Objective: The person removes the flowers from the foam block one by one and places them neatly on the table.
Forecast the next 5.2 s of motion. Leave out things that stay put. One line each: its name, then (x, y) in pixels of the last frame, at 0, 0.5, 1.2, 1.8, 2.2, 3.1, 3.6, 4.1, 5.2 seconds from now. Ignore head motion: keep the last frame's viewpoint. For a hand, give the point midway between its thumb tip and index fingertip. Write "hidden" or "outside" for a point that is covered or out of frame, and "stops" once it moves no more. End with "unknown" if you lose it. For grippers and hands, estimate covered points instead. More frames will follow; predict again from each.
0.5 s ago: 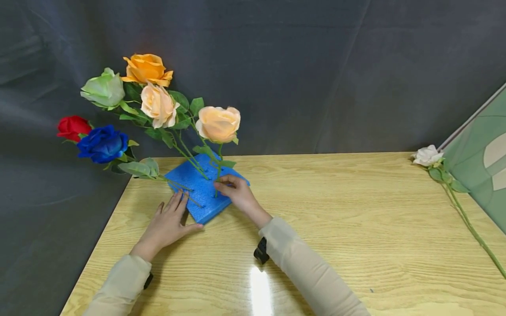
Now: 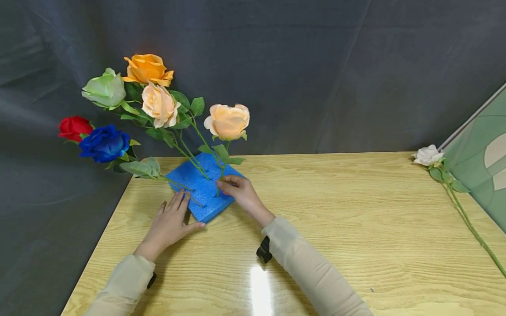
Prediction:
peach rose: (226, 148) (236, 143) (238, 144) (249, 139) (253, 139) (260, 139) (264, 139) (266, 139) (316, 123)
right hand: (223, 183) (229, 180) (231, 179) (236, 174) (238, 173) (242, 170) (245, 170) (246, 168) (303, 149)

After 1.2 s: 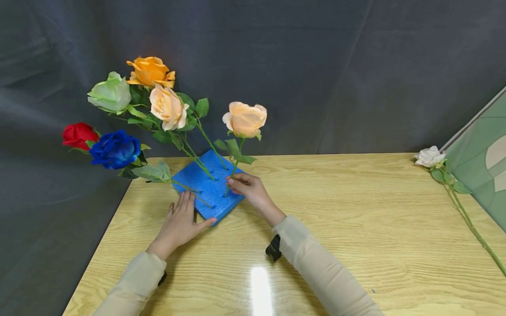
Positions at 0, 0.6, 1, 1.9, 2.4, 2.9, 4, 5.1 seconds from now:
peach rose: (240, 146) (251, 141) (255, 141) (263, 141) (267, 141) (269, 141) (318, 125) (366, 147)
right hand: (234, 180) (239, 175) (241, 174) (245, 171) (247, 171) (248, 169) (304, 150) (372, 172)

